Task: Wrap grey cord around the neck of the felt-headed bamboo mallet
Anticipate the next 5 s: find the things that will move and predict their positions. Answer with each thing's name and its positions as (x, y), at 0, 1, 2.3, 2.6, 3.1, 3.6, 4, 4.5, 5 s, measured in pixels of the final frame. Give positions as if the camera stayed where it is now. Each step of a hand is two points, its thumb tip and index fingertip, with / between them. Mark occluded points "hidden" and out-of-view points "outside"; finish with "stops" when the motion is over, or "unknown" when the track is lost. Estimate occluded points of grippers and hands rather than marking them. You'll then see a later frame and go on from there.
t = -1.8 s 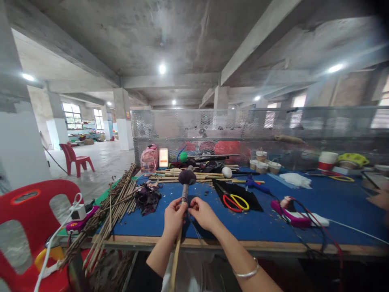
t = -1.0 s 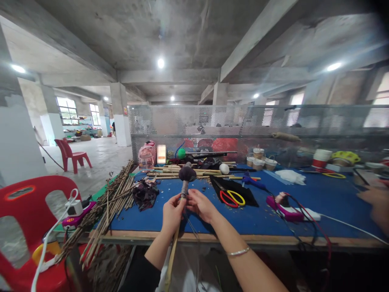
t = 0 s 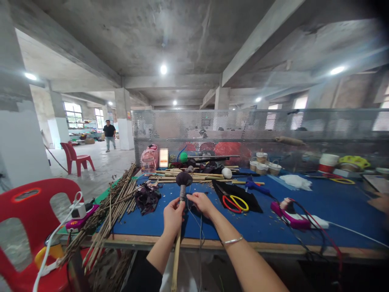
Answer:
grey cord: (199, 222) (191, 224) (198, 225) (199, 225) (202, 226) (203, 227) stops
left hand: (185, 202)/(182, 198) (186, 203)/(184, 199) (185, 202)/(183, 198) (186, 201)/(183, 198) (190, 204)/(187, 202) (189, 202)/(188, 204) (191, 201)/(188, 204) (191, 203)/(182, 199) (190, 202)/(184, 198)
right hand: (187, 194)/(194, 200) (185, 190)/(186, 196) (185, 199)/(189, 201) stops

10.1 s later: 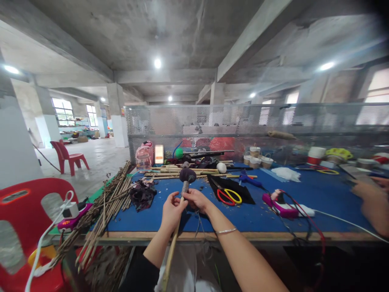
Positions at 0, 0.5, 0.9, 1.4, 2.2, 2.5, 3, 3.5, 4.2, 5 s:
left hand: (186, 199)/(180, 194) (183, 196)/(176, 191) (184, 197)/(173, 190) (185, 199)/(175, 191) (184, 198)/(178, 192) (187, 201)/(177, 192) (183, 196)/(178, 192) (184, 197)/(177, 192) (186, 200)/(175, 191) (186, 200)/(172, 190)

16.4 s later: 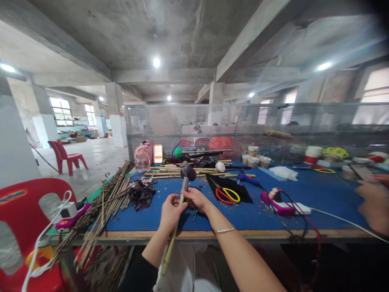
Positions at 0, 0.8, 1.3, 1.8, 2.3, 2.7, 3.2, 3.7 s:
grey cord: (193, 214) (193, 214) (194, 214) (194, 213) (194, 212) (194, 211) (186, 187) (186, 186)

